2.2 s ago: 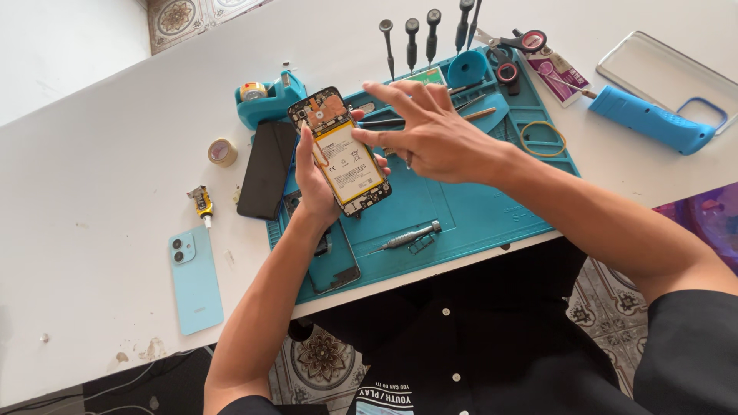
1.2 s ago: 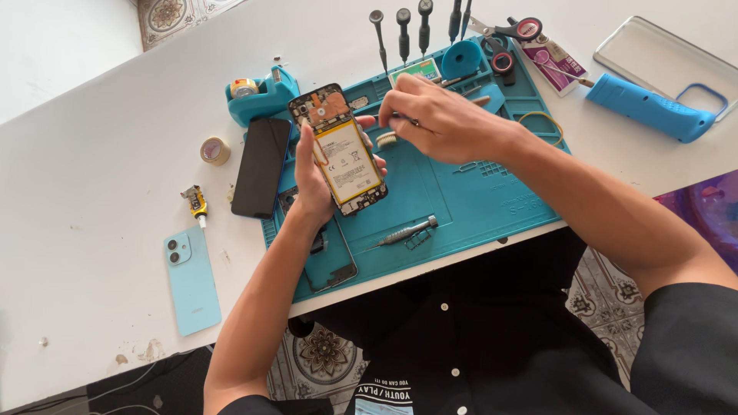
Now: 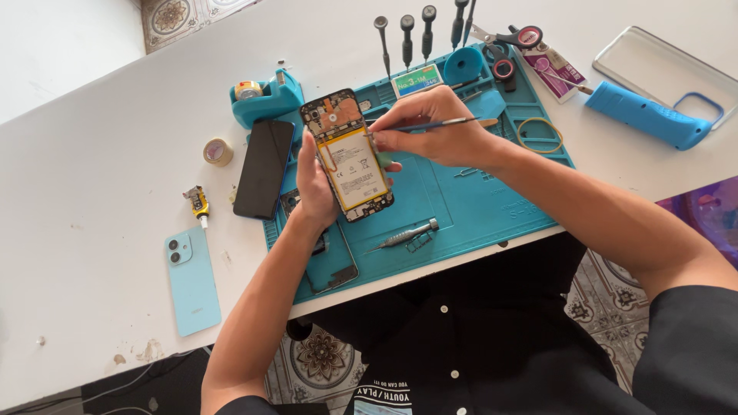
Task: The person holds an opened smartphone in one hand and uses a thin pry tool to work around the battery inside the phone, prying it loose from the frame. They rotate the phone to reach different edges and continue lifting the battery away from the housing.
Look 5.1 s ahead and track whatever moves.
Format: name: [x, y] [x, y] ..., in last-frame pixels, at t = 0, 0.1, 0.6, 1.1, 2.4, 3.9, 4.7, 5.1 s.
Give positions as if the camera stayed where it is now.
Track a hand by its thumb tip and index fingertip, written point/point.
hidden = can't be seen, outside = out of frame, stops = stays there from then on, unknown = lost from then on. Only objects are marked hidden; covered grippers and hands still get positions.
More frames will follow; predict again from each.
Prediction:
left hand: [302, 137]/[375, 132] [307, 140]/[379, 136] [312, 141]/[375, 129] [316, 142]/[375, 128] [309, 132]/[380, 130] stops
right hand: [380, 142]/[374, 132] [380, 142]/[374, 132] [381, 133]/[379, 128] [388, 135]/[384, 132] [392, 139]/[387, 140] [399, 144]/[400, 149] [397, 140]/[394, 142] [398, 144]/[401, 148]

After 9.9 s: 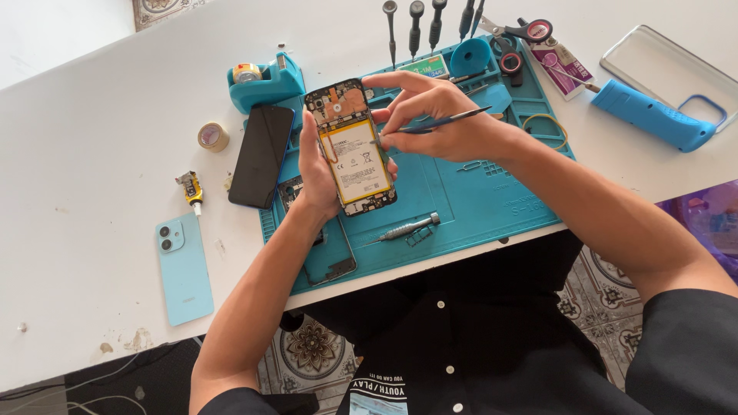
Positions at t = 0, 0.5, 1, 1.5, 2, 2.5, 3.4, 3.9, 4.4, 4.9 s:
left hand: [301, 117]/[379, 117] [301, 116]/[382, 114] [303, 115]/[382, 114] [304, 115]/[383, 115] [309, 116]/[385, 115] [310, 116]/[384, 115] [326, 126]/[381, 115] [319, 123]/[383, 122] [307, 118]/[383, 120] [307, 116]/[384, 120]
right hand: [393, 144]/[387, 142] [394, 143]/[390, 144] [392, 142]/[390, 143] [394, 138]/[387, 139] [397, 149]/[389, 145] [396, 147]/[389, 143] [398, 146]/[407, 149] [396, 147]/[385, 139] [397, 140]/[388, 136] [394, 144]/[397, 142]

